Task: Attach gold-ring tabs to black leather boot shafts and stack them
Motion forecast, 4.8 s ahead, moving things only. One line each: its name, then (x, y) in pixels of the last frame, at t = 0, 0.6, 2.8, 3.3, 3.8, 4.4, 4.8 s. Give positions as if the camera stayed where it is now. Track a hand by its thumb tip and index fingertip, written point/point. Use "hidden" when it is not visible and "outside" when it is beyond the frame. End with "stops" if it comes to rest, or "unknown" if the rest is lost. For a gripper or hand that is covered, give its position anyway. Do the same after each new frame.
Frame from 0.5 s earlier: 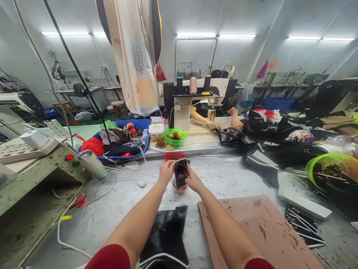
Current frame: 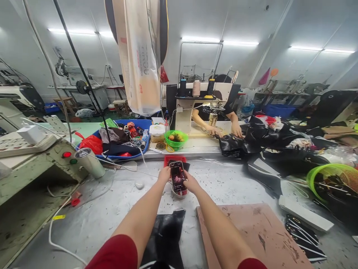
small black leather boot panel: (166, 238) (166, 238) (178, 243) (260, 250) (261, 249) (265, 250) (269, 256)
left hand: (173, 164)/(171, 163) (179, 208)/(182, 197) (177, 258)/(178, 261) outside outside outside outside
right hand: (184, 182)/(180, 169) (186, 180)/(186, 179) unknown

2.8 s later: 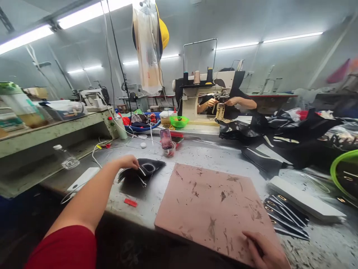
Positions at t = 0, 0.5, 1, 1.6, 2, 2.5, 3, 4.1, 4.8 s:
small black leather boot panel: (145, 167) (203, 191) (205, 191) (207, 190) (208, 193) (209, 194) (209, 194) (207, 190) (207, 190)
black tab with gold ring: hidden hidden hidden hidden hidden hidden hidden (290, 202) (246, 212)
left hand: (138, 164)/(138, 166) (220, 223)/(218, 213) (180, 215)/(185, 206) (184, 200)/(182, 195) (187, 207)/(184, 204) (187, 208)/(180, 203) (186, 208)/(181, 204) (226, 223)/(224, 203) (241, 208)/(238, 208)

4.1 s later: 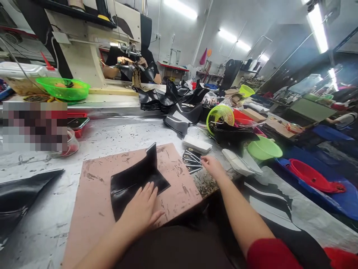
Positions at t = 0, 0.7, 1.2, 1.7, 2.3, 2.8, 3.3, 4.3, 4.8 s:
black tab with gold ring: (195, 158) (175, 194) (169, 200) (166, 206) (168, 206) (164, 205) (174, 193) (158, 200) (155, 204)
left hand: (162, 209)/(157, 188) (171, 194)/(169, 194) (172, 202)/(168, 205) (169, 207)/(169, 212) (169, 208)/(170, 212) (154, 200)/(150, 202) (171, 201)/(169, 199) (158, 194)/(158, 197) (156, 197)/(154, 199)
right hand: (200, 164)/(198, 165) (175, 192)/(168, 187) (170, 198)/(170, 203) (170, 204)/(166, 211) (172, 205)/(168, 210) (206, 196)/(207, 205) (169, 198)/(170, 198) (185, 189)/(180, 187) (180, 201)/(166, 198)

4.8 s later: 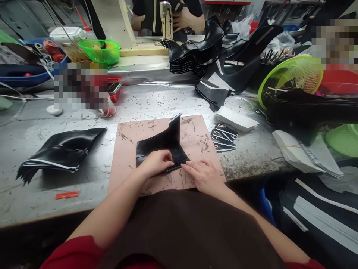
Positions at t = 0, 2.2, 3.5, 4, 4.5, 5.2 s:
large black leather boot shaft: (323, 213) hidden (170, 200) (169, 192) (173, 189) (180, 185)
left hand: (173, 163)/(171, 164) (136, 208)/(139, 204) (137, 199)/(141, 197) (137, 189)/(147, 182) (155, 181)/(168, 174) (166, 180)/(170, 177)

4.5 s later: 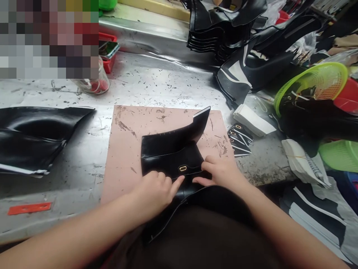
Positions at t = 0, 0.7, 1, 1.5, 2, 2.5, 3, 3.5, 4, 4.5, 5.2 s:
small black leather boot panel: (171, 152) (171, 152) (171, 152) (181, 147) (164, 109) (186, 132) stops
large black leather boot shaft: (187, 198) (193, 195) (188, 194) (177, 189) (198, 152) (184, 190) stops
white reinforcement strip: hidden hidden hidden hidden hidden (269, 111) outside (223, 169) (207, 164) (205, 168) (178, 168)
left hand: (166, 189)/(181, 180) (183, 189)/(186, 185) (190, 180)/(200, 173) (188, 136)/(185, 120) (170, 179)/(178, 186) (194, 185)/(196, 160) (212, 193)/(204, 159) (185, 147)/(183, 146) (176, 152)/(175, 142) (188, 175)/(194, 157) (165, 162)/(164, 163)
right hand: (194, 176)/(204, 174) (209, 167)/(215, 176) (207, 166)/(216, 170) (224, 177)/(229, 179) (237, 122)/(231, 118) (258, 120)/(259, 120) (329, 139)/(310, 131) (216, 151)/(217, 146) (210, 149)/(211, 143) (198, 162)/(191, 153) (174, 153)/(166, 152)

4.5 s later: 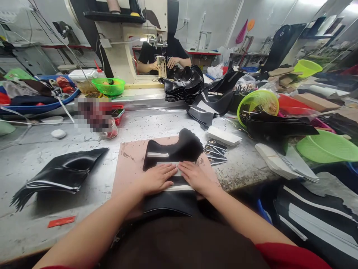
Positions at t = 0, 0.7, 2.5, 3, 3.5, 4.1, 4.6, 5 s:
small black leather boot panel: (164, 152) (164, 152) hidden (199, 120) stops
large black leather boot shaft: (171, 197) (171, 197) hidden (213, 98) stops
white reinforcement strip: (172, 170) (157, 172) hidden (202, 112) stops
small black leather boot panel: (64, 170) (64, 170) (64, 170) (62, 180) (53, 180) (161, 165) (165, 168) (164, 167)
left hand: (173, 184)/(178, 170) (156, 175)/(156, 178) (128, 169)/(131, 167) (25, 187)/(20, 200) (24, 173)/(14, 168) (150, 180)/(147, 176) (152, 188)/(152, 184) (150, 189)/(152, 183)
right hand: (181, 174)/(176, 168) (162, 169)/(158, 169) unknown

